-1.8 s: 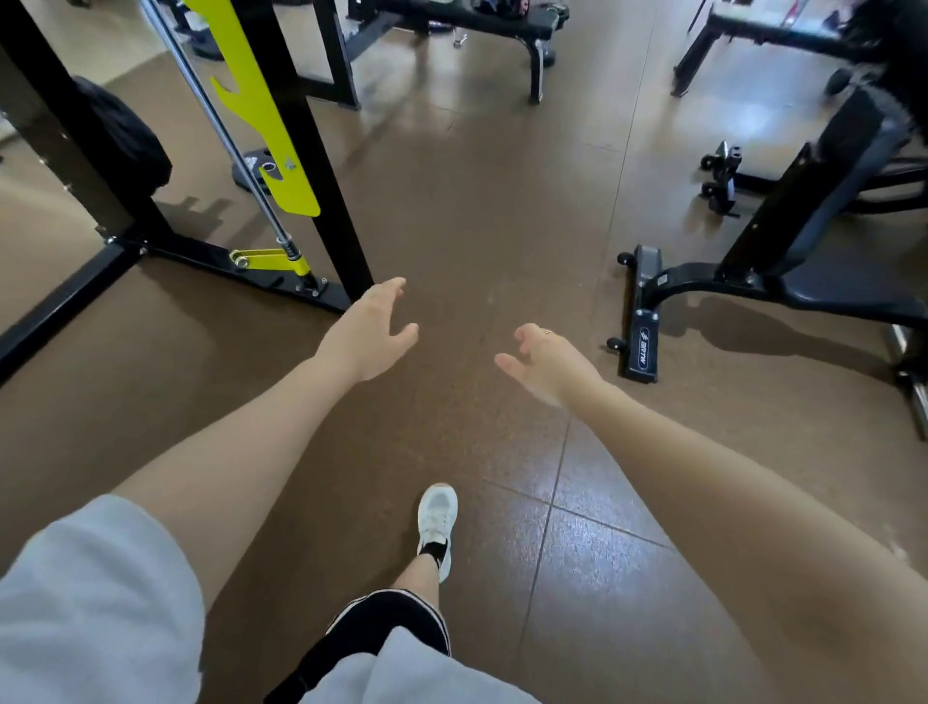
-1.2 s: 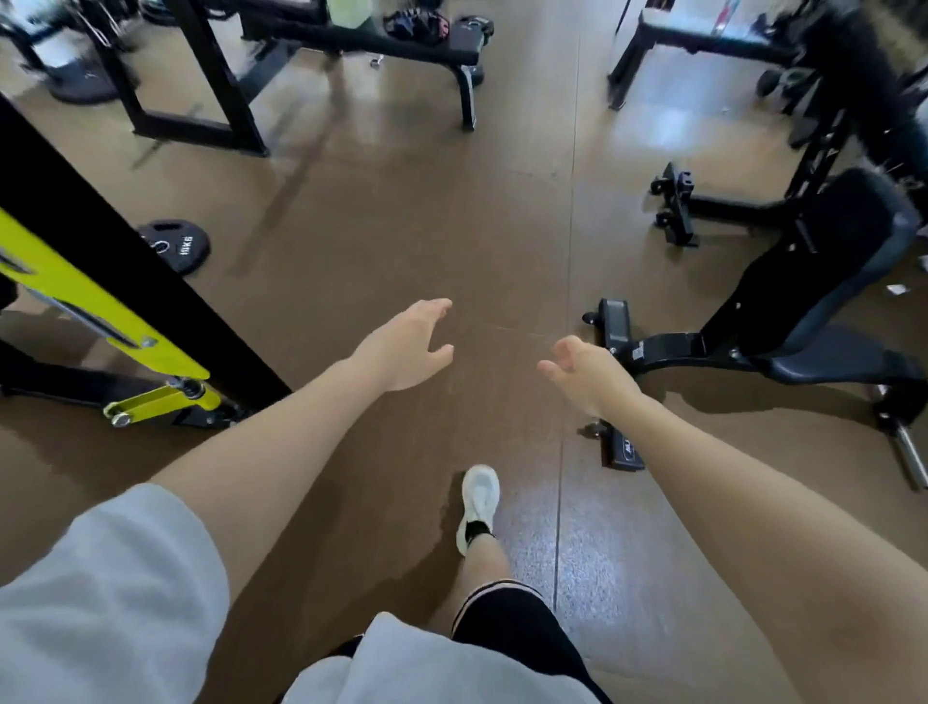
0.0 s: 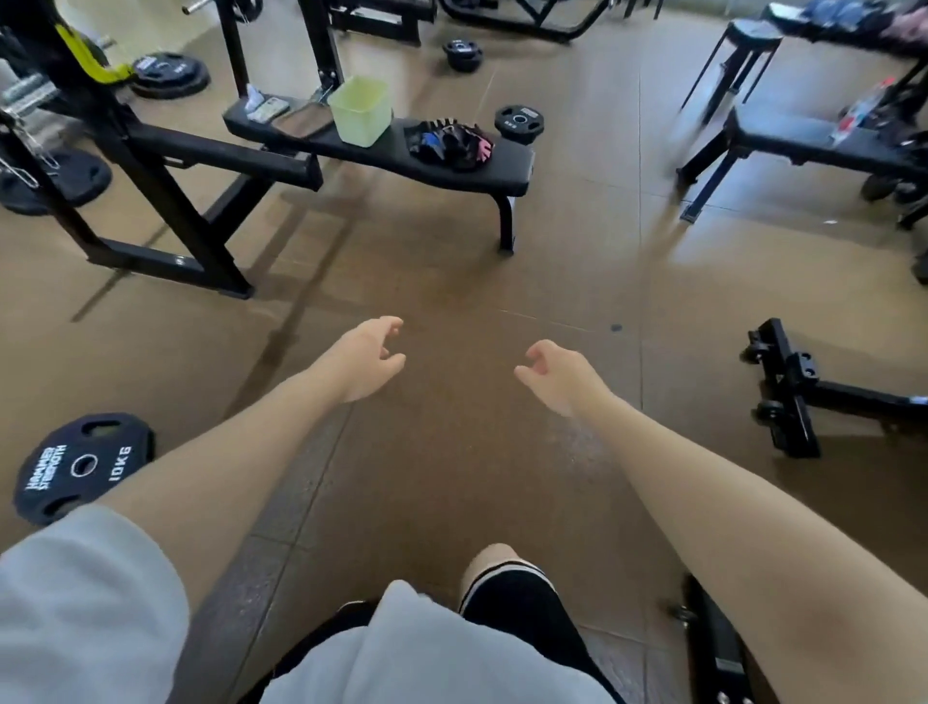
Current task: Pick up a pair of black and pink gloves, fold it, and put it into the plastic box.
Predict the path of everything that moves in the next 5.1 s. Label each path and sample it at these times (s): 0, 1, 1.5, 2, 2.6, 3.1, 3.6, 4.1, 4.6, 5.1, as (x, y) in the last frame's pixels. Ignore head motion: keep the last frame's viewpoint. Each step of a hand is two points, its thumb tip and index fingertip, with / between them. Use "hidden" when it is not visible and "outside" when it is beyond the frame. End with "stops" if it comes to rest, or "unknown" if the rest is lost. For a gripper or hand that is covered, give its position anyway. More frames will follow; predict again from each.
black glove with pink loop trim: hidden (474, 136) (474, 136) (474, 136) (474, 136) (476, 136) (477, 69) (447, 46) (425, 37) (415, 47)
left hand: (404, 352)/(399, 315) (397, 84)/(391, 73) (425, 38)/(427, 36) (434, 38)/(432, 41) (442, 96)/(442, 100) (453, 117)/(456, 122) (471, 74)/(469, 83) (426, 56)/(419, 57) (417, 52)/(417, 60) (416, 52)/(415, 50)
right hand: (517, 365)/(529, 353) (440, 97)/(442, 100) (473, 54)/(477, 61) (471, 46)/(473, 56) (477, 106)/(474, 115) (479, 137)/(484, 142) (483, 76)/(482, 73) (459, 56)/(459, 56) (424, 50)/(419, 49) (419, 60)/(420, 64)

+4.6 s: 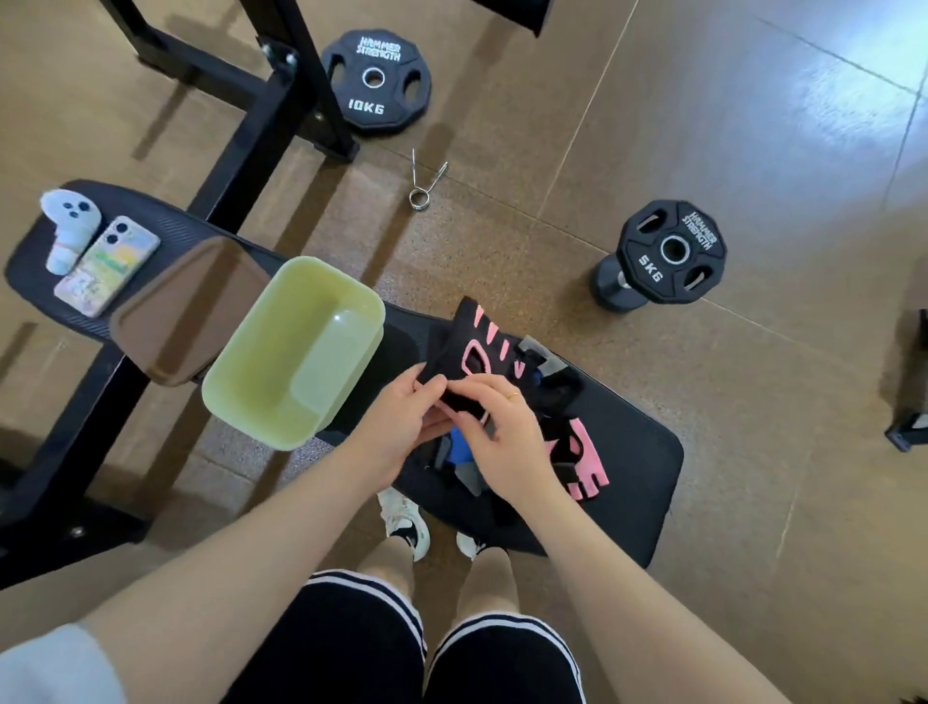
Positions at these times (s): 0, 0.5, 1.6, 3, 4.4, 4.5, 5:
black glove with pink loop trim: (473, 359) (432, 402) (441, 381) (525, 488) (532, 424) (541, 414) (515, 479)
black glove with pink loop trim: (501, 380) (501, 380) (502, 386) (569, 466) (660, 456) (632, 477) (582, 479)
left hand: (442, 378)/(441, 359) (434, 392)/(436, 381) (424, 398)/(443, 399) (518, 477)/(517, 471) (517, 375)/(517, 370) (526, 354)/(531, 350) (572, 383)/(582, 392)
right hand: (461, 412)/(446, 387) (443, 401)/(449, 380) (509, 384)/(511, 385) (577, 476)/(619, 451) (695, 449)/(687, 438) (666, 448)/(650, 433) (568, 427)/(564, 411)

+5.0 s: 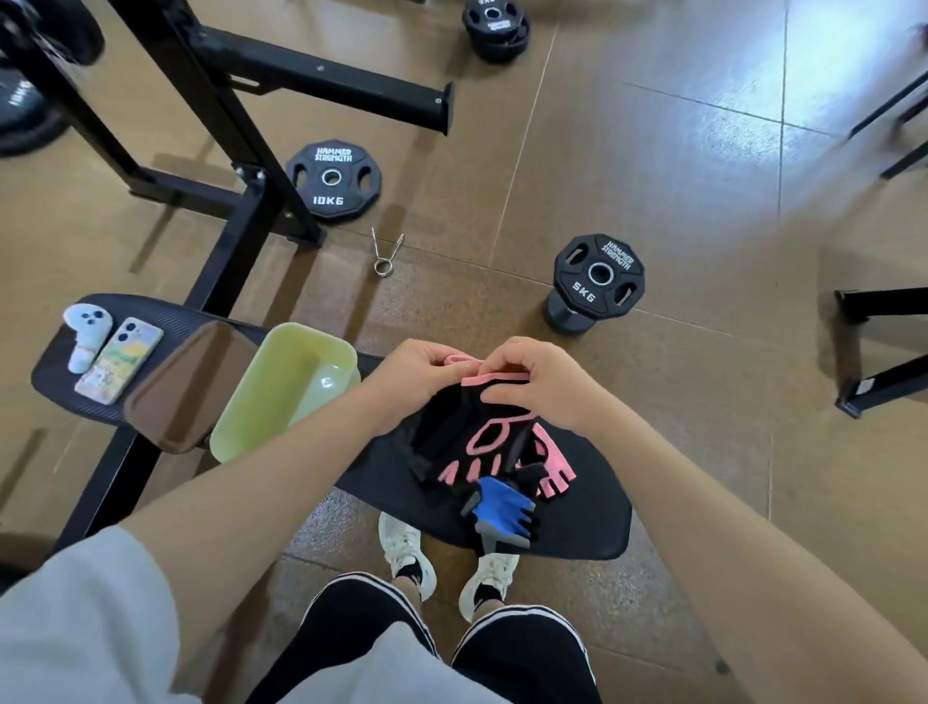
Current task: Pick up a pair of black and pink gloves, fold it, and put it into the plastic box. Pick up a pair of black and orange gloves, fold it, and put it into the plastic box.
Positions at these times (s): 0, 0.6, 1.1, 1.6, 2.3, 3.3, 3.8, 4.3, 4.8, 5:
black glove with pink loop trim: (442, 428) (450, 470) (468, 454) (420, 461) (297, 401) hidden hidden hidden hidden hidden
black glove with pink loop trim: (496, 428) (492, 469) (494, 439) (430, 468) (303, 403) (301, 408) (295, 407) (291, 403) (301, 405) (301, 405)
left hand: (480, 364)/(489, 370) (487, 430)/(502, 416) (467, 424)/(473, 399) (381, 465)/(380, 452) (279, 412)/(275, 420) (300, 443)/(302, 447) (308, 437)/(315, 402) (299, 440)/(309, 413) (400, 418)/(411, 409) (424, 459)/(419, 446)
right hand: (481, 394)/(475, 382) (473, 410)/(486, 404) (519, 443)/(510, 418) (444, 432)/(435, 415) (313, 367)/(316, 373) (325, 393)/(315, 382) (329, 394)/(316, 379) (320, 391)/(311, 389) (490, 429)/(474, 430) (506, 446)/(493, 444)

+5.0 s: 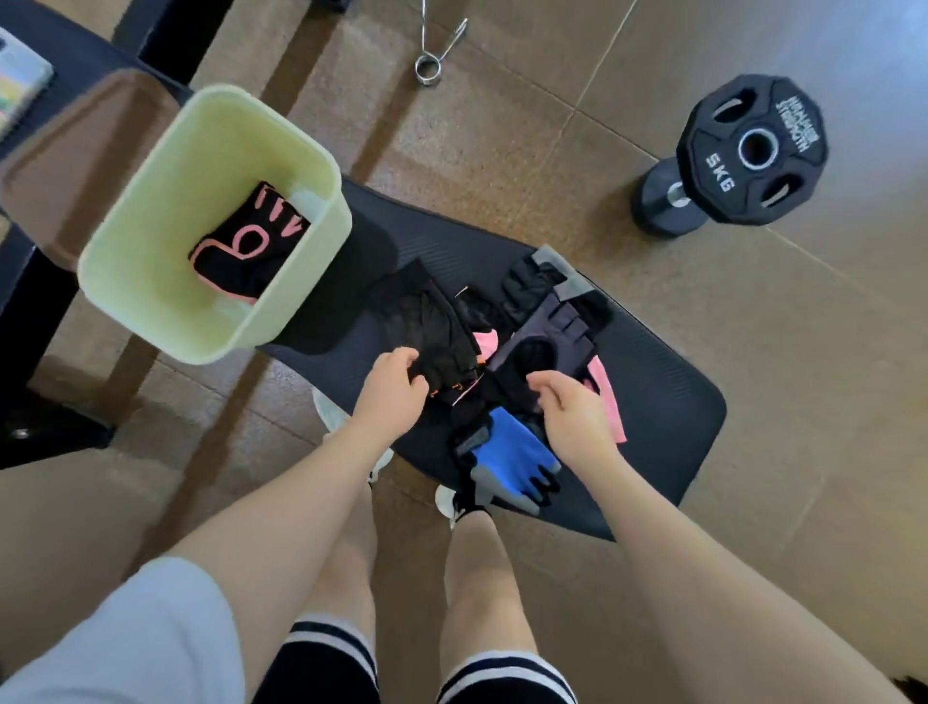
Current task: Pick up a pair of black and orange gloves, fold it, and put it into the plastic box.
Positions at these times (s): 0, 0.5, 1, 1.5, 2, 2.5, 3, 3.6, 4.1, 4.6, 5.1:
black glove with orange fingertips: (428, 328) (428, 330) (429, 315) (447, 351) (333, 379) (362, 348) (367, 348) (423, 335) (423, 335) (423, 335) (407, 330)
black glove with orange fingertips: hidden hidden hidden (410, 319) (410, 319) (410, 319) (410, 319) (410, 319) (410, 319) (410, 319) (556, 364)
black glove with pink patch: (481, 334) (481, 334) (481, 334) (481, 334) (481, 334) (463, 354) (508, 343) (545, 395) (577, 419) (604, 446) (617, 425)
left hand: (420, 374)/(417, 350) (401, 350)/(402, 353) (414, 383)/(439, 355) (412, 353)/(431, 333) (295, 356)/(301, 334) (389, 363)/(394, 318) (408, 367)/(417, 333) (451, 350)/(489, 325) (485, 383)/(548, 360) (480, 381)/(543, 359) (442, 373)/(437, 330)
right hand: (547, 388)/(527, 377) (483, 360)/(474, 342) (436, 311)/(431, 300) (443, 361)/(447, 348) (444, 373)/(431, 364) (477, 318)/(497, 282) (525, 323)/(527, 302) (570, 378)/(544, 338) (596, 386)/(572, 345) (629, 426)/(611, 397) (548, 460)/(550, 427)

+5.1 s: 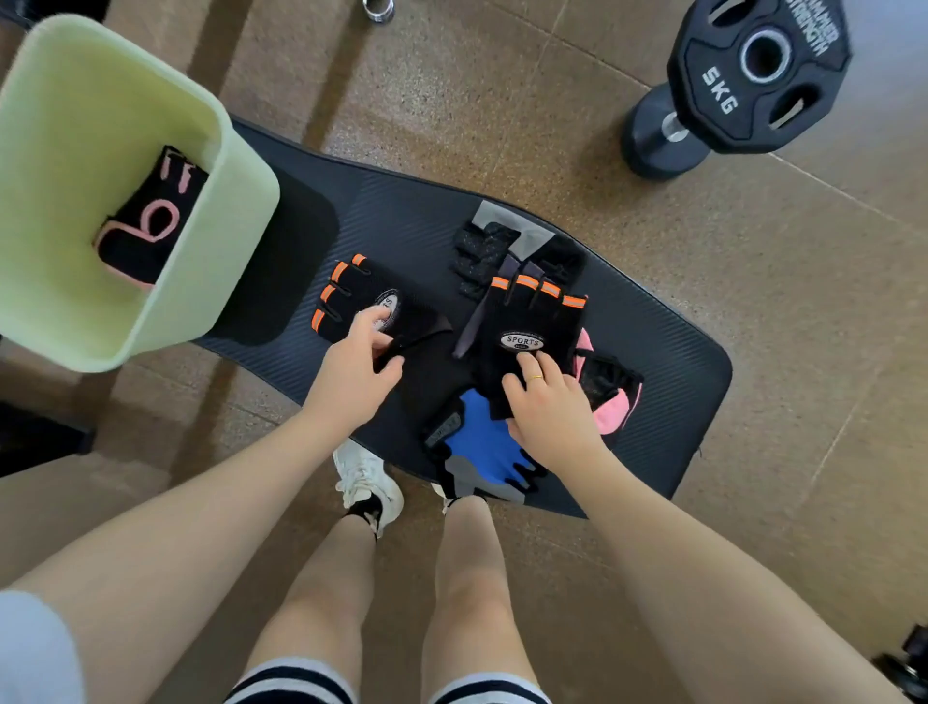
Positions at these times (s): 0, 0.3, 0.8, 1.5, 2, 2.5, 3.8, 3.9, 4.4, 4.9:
black glove with orange fingertips: (374, 308) (384, 311) (375, 290) (346, 327) (353, 402) (368, 445) (344, 424) (339, 424) (309, 441) (290, 443)
black glove with orange fingertips: (526, 337) (491, 336) (285, 349) (122, 468) (95, 633) outside (209, 667) (203, 658) (143, 649) (121, 629)
left hand: (396, 357)/(388, 308) (366, 351)/(376, 330) (234, 372)/(248, 310) (163, 447)/(197, 387) (131, 451)/(118, 302) (185, 550)/(178, 546) (242, 482)/(261, 454) (239, 476)/(254, 449) (217, 469)/(207, 461) (182, 456)/(189, 428)
right hand: (529, 443)/(530, 407) (520, 344)/(508, 330) (320, 356)/(317, 321) (223, 396)/(219, 337) (236, 512)/(184, 474) (301, 511)/(298, 447) (335, 524)/(345, 518) (305, 514)/(320, 503) (241, 507)/(273, 491) (285, 457)/(278, 389)

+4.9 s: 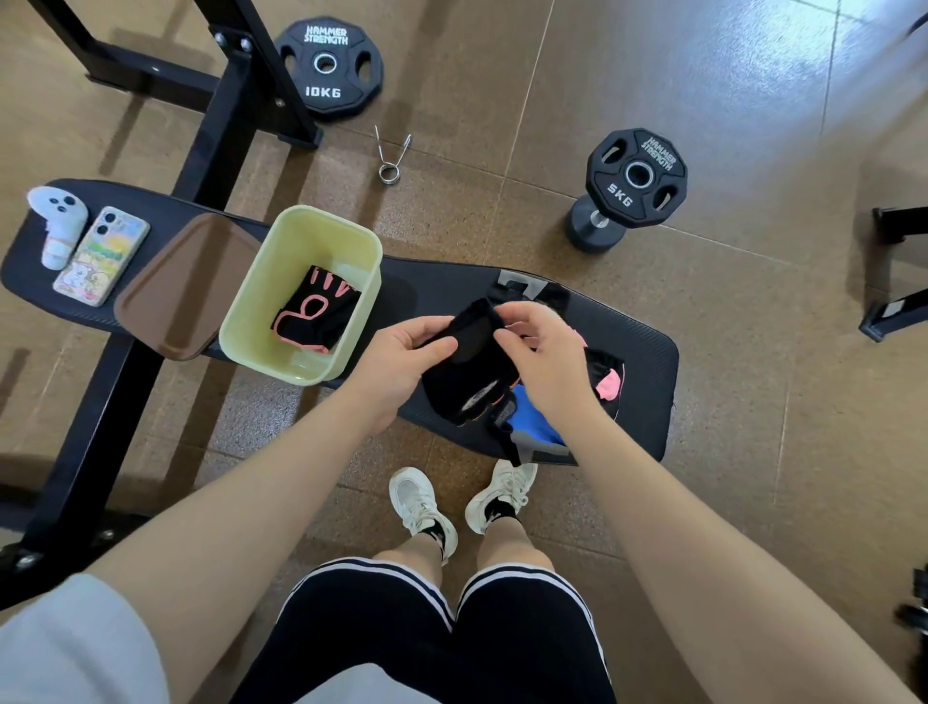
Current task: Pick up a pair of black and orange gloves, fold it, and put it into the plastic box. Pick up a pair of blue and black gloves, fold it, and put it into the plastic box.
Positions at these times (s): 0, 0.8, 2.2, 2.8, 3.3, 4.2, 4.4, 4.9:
black glove with orange fingertips: (467, 366) (447, 336) (313, 301) stops
black glove with orange fingertips: (476, 372) (453, 340) (317, 301) stops
blue, grey and black glove: (529, 424) (529, 424) (529, 424) (529, 424) (529, 424) (542, 420) (554, 416) (556, 363)
left hand: (454, 345)/(467, 323) (414, 306)/(416, 285) (291, 332)/(290, 332) (322, 329)/(313, 319) (365, 311)/(379, 302) (518, 410)/(497, 404) (543, 412)/(535, 411) (545, 347)/(558, 340)
right hand: (500, 331)/(493, 308) (479, 327)/(464, 334) (353, 269)/(355, 271) (357, 305)/(338, 299) (470, 281)/(455, 288) (568, 417)/(565, 396) (577, 410)/(575, 387) (554, 351)/(556, 335)

